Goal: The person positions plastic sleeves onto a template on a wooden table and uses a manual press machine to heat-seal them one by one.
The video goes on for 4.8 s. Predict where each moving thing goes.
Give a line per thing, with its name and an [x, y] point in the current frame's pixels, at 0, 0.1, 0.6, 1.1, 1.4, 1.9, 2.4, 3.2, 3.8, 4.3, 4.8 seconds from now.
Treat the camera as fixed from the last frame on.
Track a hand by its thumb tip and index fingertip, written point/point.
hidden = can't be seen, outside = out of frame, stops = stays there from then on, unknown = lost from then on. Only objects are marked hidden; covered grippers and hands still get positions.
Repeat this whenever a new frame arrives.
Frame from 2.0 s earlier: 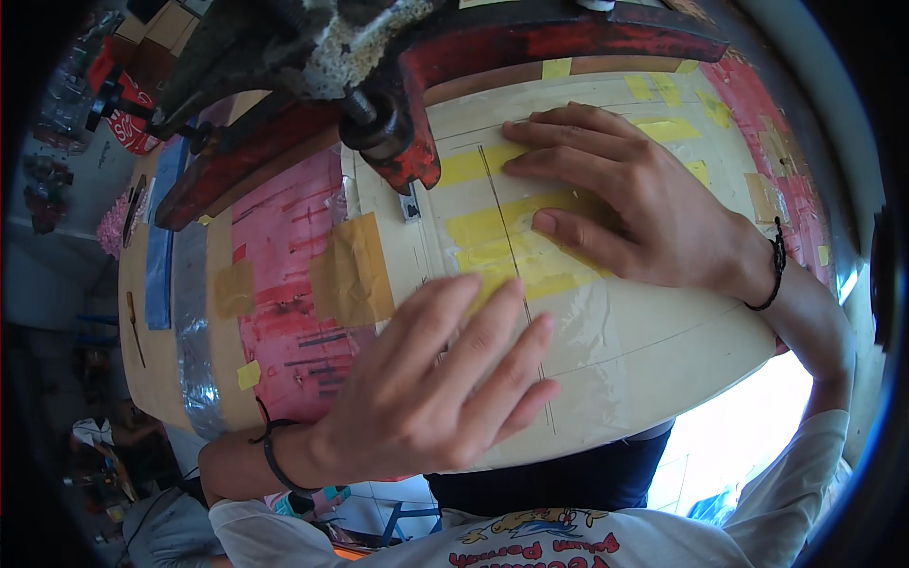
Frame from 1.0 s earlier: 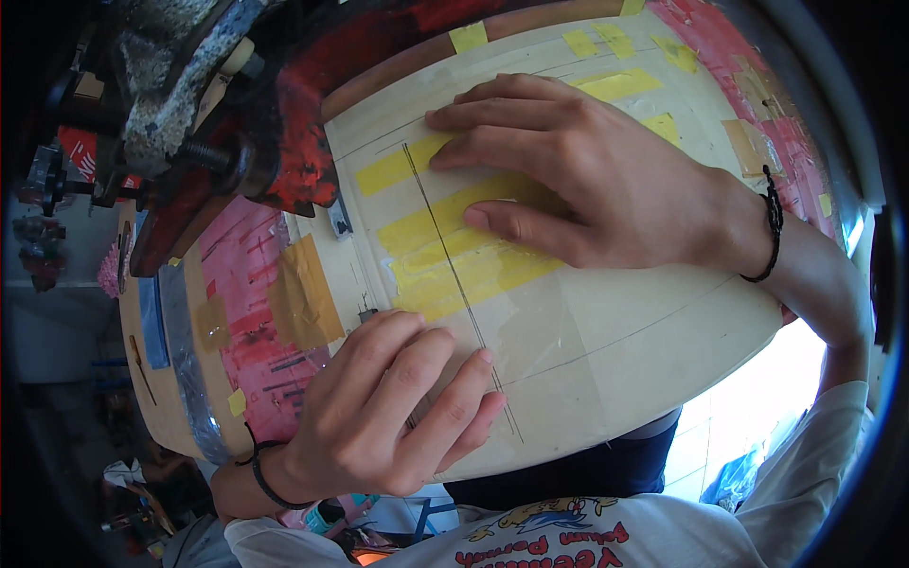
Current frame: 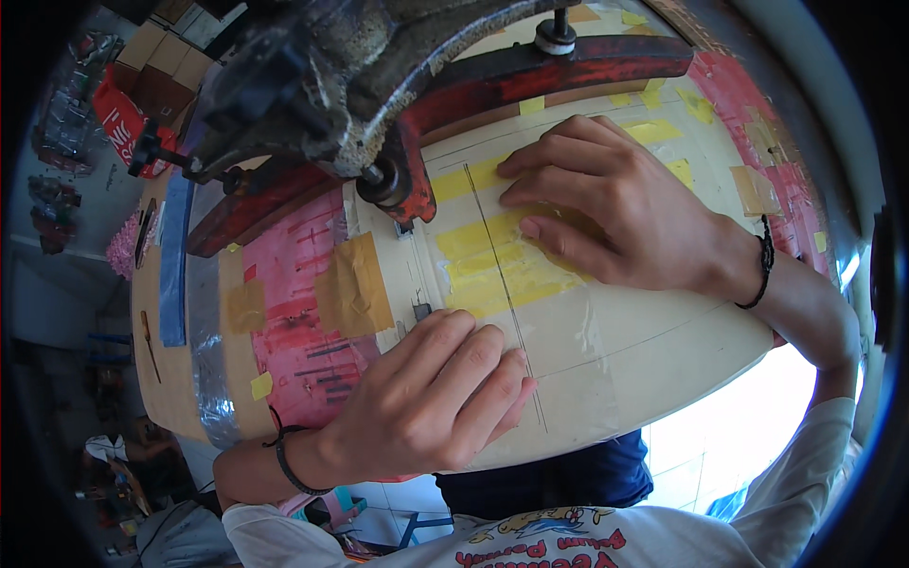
left hand: [506, 375]/[507, 357] [506, 375]/[507, 357] [506, 374]/[509, 360] [492, 361]/[504, 348] [428, 266]/[455, 276] [498, 371]/[496, 333] [539, 437]/[531, 416] [539, 426]/[530, 413] [538, 424]/[529, 412] [538, 425]/[530, 413] [546, 427]/[538, 414]

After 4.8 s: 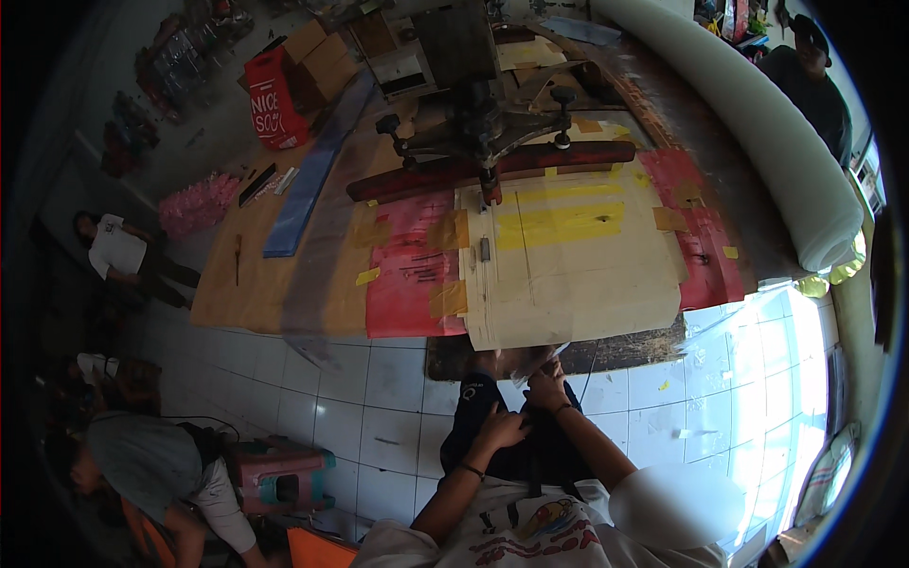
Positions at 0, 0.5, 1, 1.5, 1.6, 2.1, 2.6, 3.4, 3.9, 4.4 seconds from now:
left hand: [530, 428]/[526, 419] [531, 429]/[527, 421] [531, 430]/[528, 421] [530, 429]/[525, 420] [530, 427]/[525, 418] [542, 411]/[546, 396] [525, 328]/[516, 284] [519, 305]/[508, 283] [536, 494]/[478, 483] [547, 540]/[479, 515]
right hand: [523, 395]/[529, 384] [525, 397]/[531, 387] [525, 395]/[531, 386] [525, 394]/[531, 384] [524, 391]/[530, 382] [533, 383]/[537, 373] [558, 244]/[552, 228] [541, 250]/[538, 223] stops

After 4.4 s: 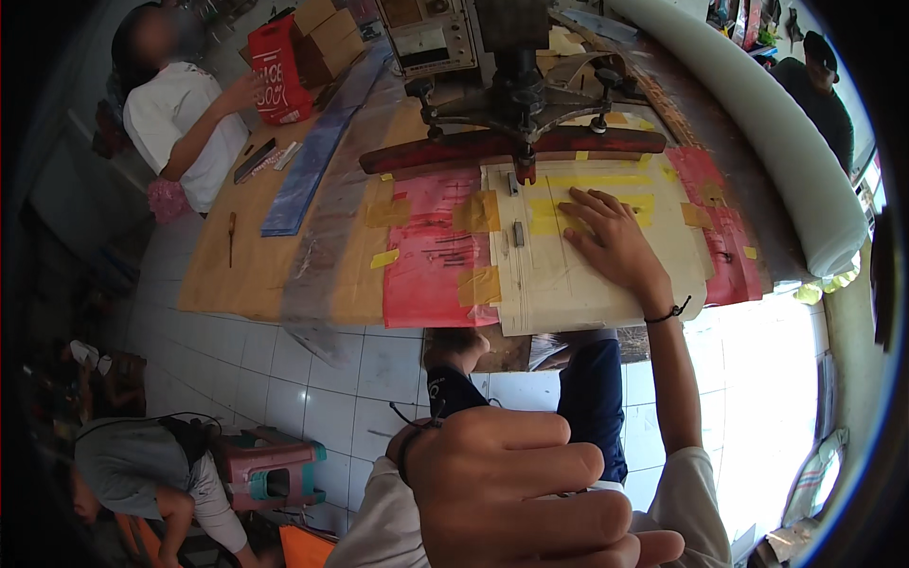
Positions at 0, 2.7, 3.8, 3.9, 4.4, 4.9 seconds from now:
left hand: [651, 538]/[585, 526] [563, 264]/[547, 224] stops

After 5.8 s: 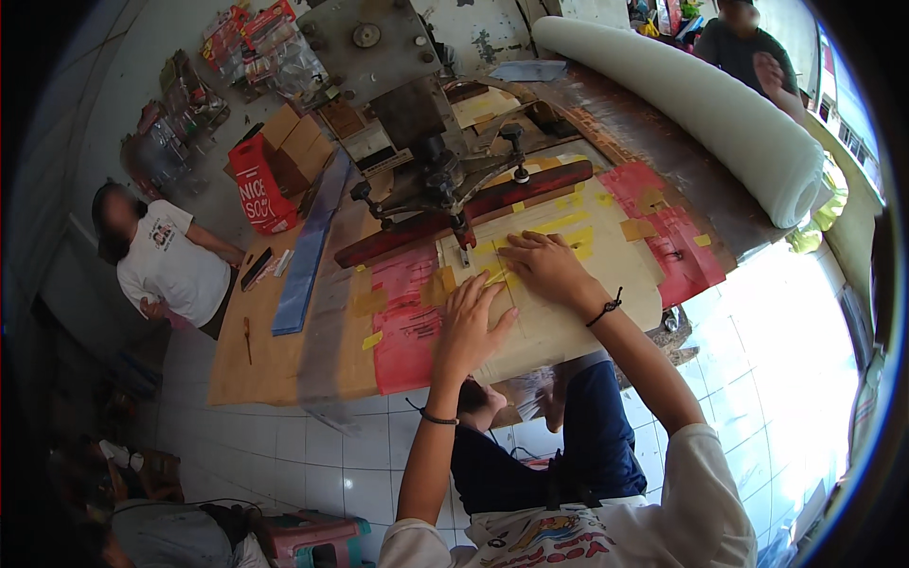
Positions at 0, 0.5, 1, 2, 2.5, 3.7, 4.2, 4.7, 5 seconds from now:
clear plastic sleeve: [507, 288] [507, 288] [509, 289] [509, 295] [514, 291] [502, 319] [503, 320] [509, 326] [500, 325]
left hand: [514, 312]/[498, 283] [514, 312]/[499, 282] [514, 318]/[505, 294] [511, 313]/[497, 281] [509, 311]/[497, 289] [477, 291]/[483, 287] [483, 296]/[482, 292] [501, 302]/[499, 296] [500, 301]/[500, 300]
right hand: [513, 264]/[504, 252] [523, 258]/[517, 250] [520, 270]/[525, 259] [518, 285]/[511, 264] [521, 282]/[518, 272] [518, 285]/[512, 280] [525, 291]/[516, 286] [519, 299]/[517, 296] [519, 300]/[518, 297]

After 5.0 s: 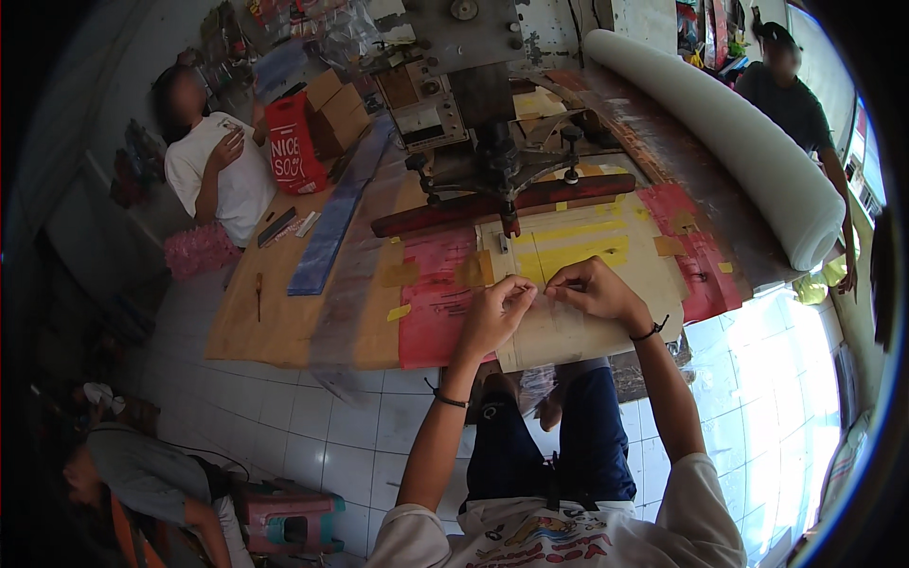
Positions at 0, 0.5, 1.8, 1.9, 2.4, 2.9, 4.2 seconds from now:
clear plastic sleeve: [533, 315] [529, 321] [546, 324] [544, 322] [547, 320] [552, 314] [548, 308]
left hand: [535, 292]/[534, 291] [534, 297]/[532, 299] [540, 299]/[538, 300] [542, 299]/[539, 298] [541, 295]/[537, 296] [538, 288]/[536, 290] [522, 274]/[525, 280]
right hand: [554, 294]/[552, 291] [672, 357]/[670, 368] [564, 291]/[566, 278] [553, 304]/[554, 297] [560, 293]/[560, 297] [562, 283]/[562, 290] [567, 268]/[566, 272]

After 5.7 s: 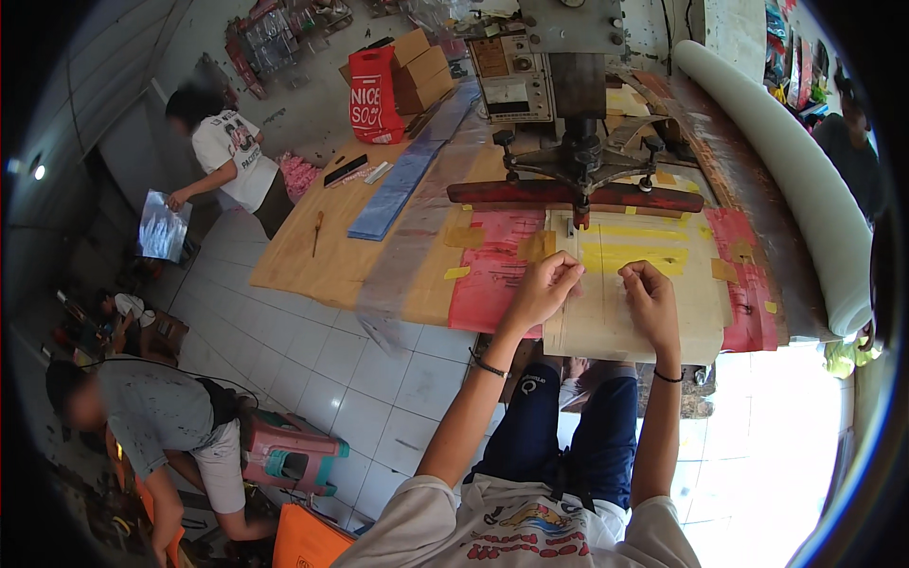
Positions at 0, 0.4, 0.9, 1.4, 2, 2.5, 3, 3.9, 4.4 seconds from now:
clear plastic sleeve: [599, 301] [601, 301] [602, 298] [593, 302] [563, 393] [552, 390] [570, 403] [603, 321] [596, 317]
left hand: [581, 268]/[580, 275] [583, 270]/[582, 276] [583, 268]/[582, 274] [584, 279]/[581, 278] [558, 395]/[552, 373] [544, 398]/[529, 387] [569, 396]/[568, 378] [588, 276]/[591, 266] [574, 243]/[585, 256]
right hand: [624, 271]/[621, 278] [626, 272]/[622, 279] [627, 270]/[623, 276] [614, 283]/[616, 284] [568, 413]/[568, 407] [562, 415]/[566, 402] [566, 416]/[579, 390] [639, 279]/[631, 267] [630, 264]/[623, 259]

